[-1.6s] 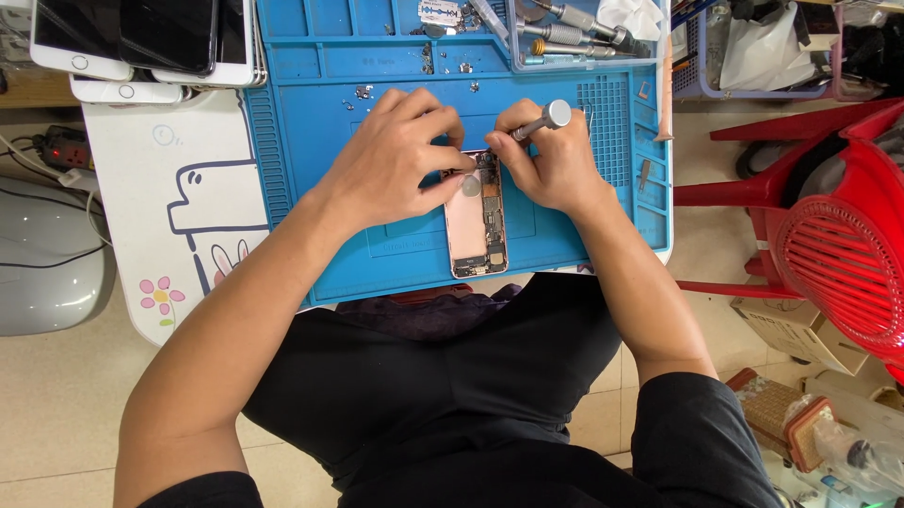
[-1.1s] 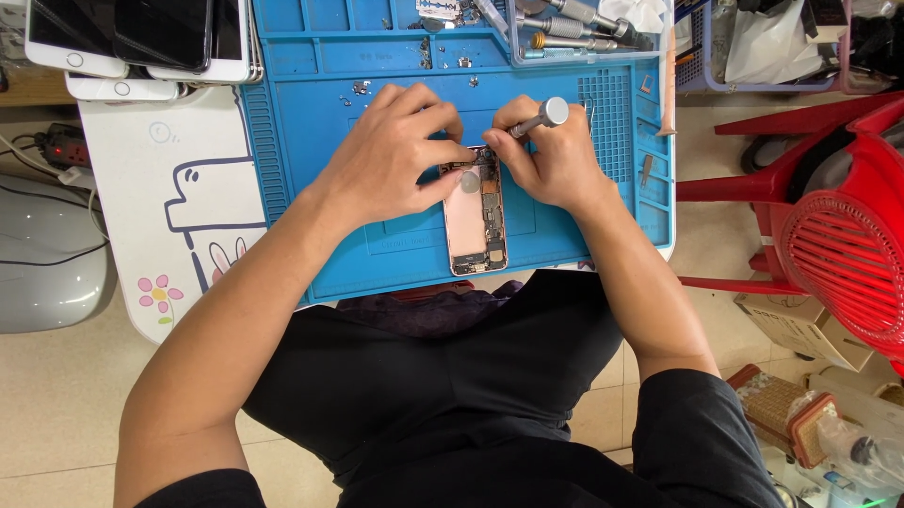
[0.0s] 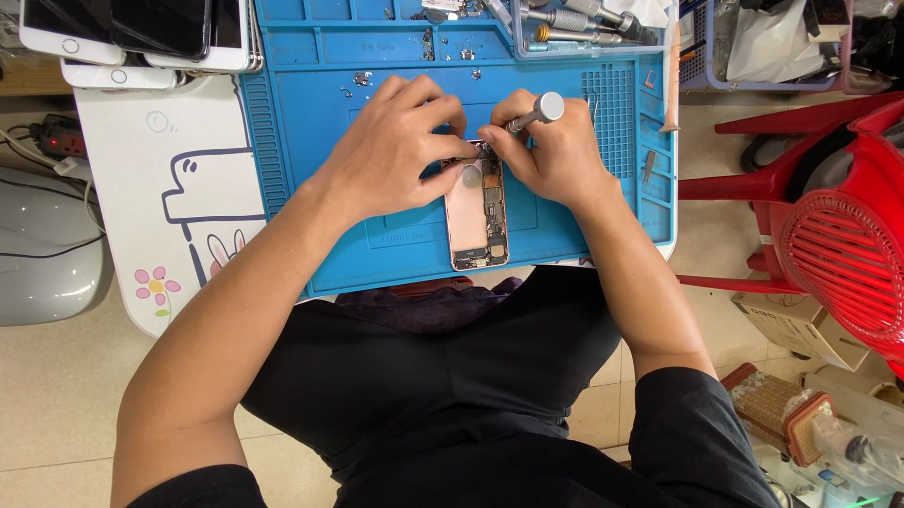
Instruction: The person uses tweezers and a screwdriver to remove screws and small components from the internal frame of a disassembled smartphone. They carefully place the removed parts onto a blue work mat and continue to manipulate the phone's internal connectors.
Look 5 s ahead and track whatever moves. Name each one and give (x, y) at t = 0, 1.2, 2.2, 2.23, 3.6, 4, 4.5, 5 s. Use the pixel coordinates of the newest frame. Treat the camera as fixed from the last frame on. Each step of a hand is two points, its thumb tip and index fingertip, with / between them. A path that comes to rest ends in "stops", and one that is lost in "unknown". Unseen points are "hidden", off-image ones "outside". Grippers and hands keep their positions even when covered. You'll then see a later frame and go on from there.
silver precision screwdriver: (530, 117) (513, 119) (508, 120) (508, 121) (513, 115) (509, 115) (505, 117) (514, 115)
right hand: (487, 129)/(498, 128) (526, 117)/(518, 82) (516, 105)/(503, 86) (516, 103)/(505, 87) (518, 108)/(534, 86) (511, 117)/(525, 92) (507, 108)/(521, 93) (502, 107)/(531, 98)

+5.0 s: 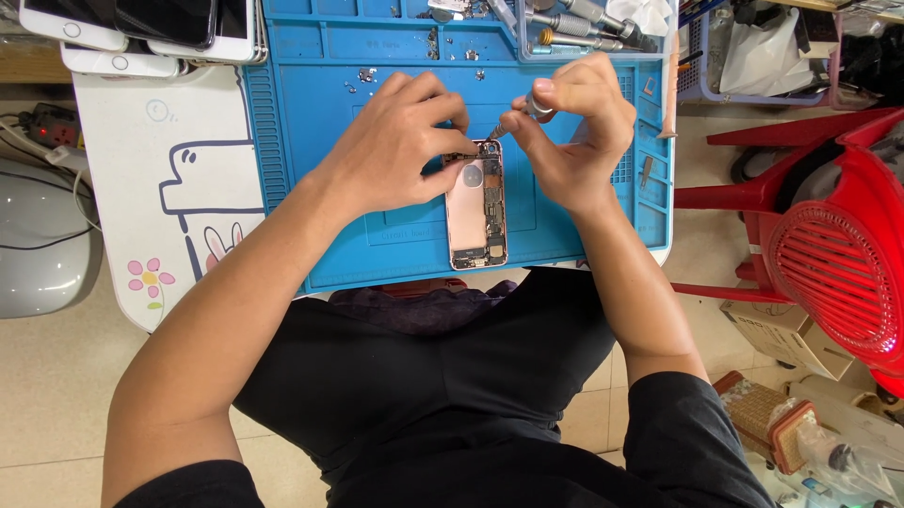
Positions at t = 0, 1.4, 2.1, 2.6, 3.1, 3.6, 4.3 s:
silver precision screwdriver: (521, 114) outside outside outside outside outside hidden
curved metal tweezers: hidden (586, 143) (586, 143) (561, 94) (541, 84) (541, 90) (547, 123)
tiny metal bracket: (480, 75) (480, 75) (480, 75) (480, 75) (480, 75) (480, 75) (492, 133)
left hand: (470, 160)/(477, 152) (457, 156)/(476, 150) (462, 152)/(455, 155) (467, 153)/(462, 152) (464, 144)/(466, 143) (465, 143)/(466, 141) (464, 144)/(466, 133)
right hand: (508, 106)/(539, 97) outside (579, 144)/(600, 136) (564, 101)/(566, 91) (541, 91)/(543, 88) (538, 93)/(541, 95) (549, 126)/(548, 128)

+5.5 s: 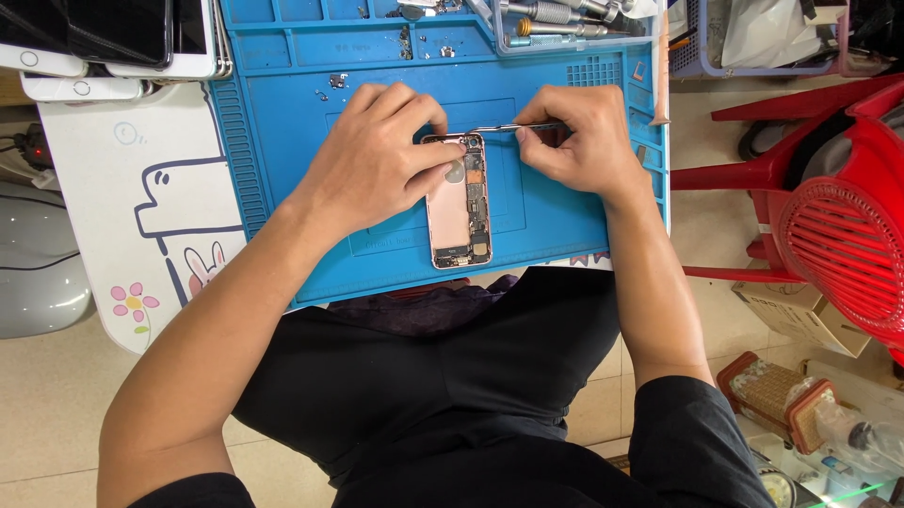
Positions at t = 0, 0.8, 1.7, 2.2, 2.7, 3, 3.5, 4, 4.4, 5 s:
curved metal tweezers: (520, 127) (523, 128) (528, 116) (559, 91) (555, 62) (524, 62) (520, 63) (519, 65) (526, 65) (510, 91)
left hand: (451, 154)/(454, 157) (450, 153)/(457, 151) (449, 153)/(454, 151) (449, 158)/(455, 153) (449, 161)/(451, 160) (450, 161)/(451, 159) (450, 163)/(453, 160) (453, 160)/(453, 158) (446, 139)/(447, 138) (429, 109)/(428, 122)
right hand: (526, 130)/(525, 134) (525, 130)/(526, 133) (531, 116)/(526, 118) (539, 117)/(541, 82) (522, 62)/(516, 61) (494, 56)/(487, 58) (493, 58)/(486, 56) (490, 60)/(485, 58) (494, 60)/(485, 64) (471, 97)/(464, 109)

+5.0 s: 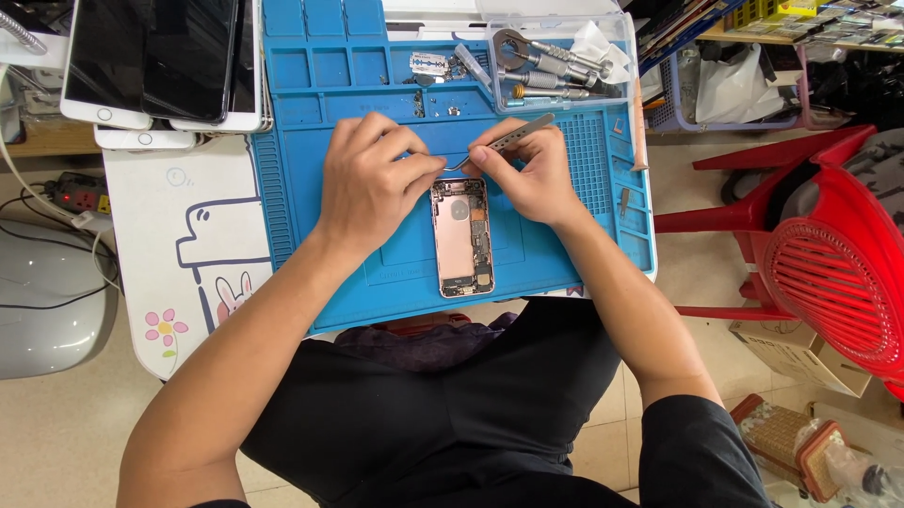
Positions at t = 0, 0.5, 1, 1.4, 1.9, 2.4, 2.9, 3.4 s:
curved metal tweezers: (506, 141) (522, 153) (508, 170) (505, 174) (503, 174) (504, 174) (505, 171) (516, 157)
left hand: (437, 156)/(436, 167) (431, 148)/(436, 148) (432, 149)/(439, 149) (434, 152)/(439, 152) (434, 152)/(439, 152) (434, 152)/(439, 153) (434, 155)/(439, 154) (448, 181)/(445, 172)
right hand: (473, 146)/(467, 156) (483, 151)/(486, 144) (474, 158)/(466, 162) (470, 164)/(464, 167) (468, 166)/(462, 170) (470, 163)/(462, 170) (469, 163)/(466, 169) (481, 158)/(482, 158)

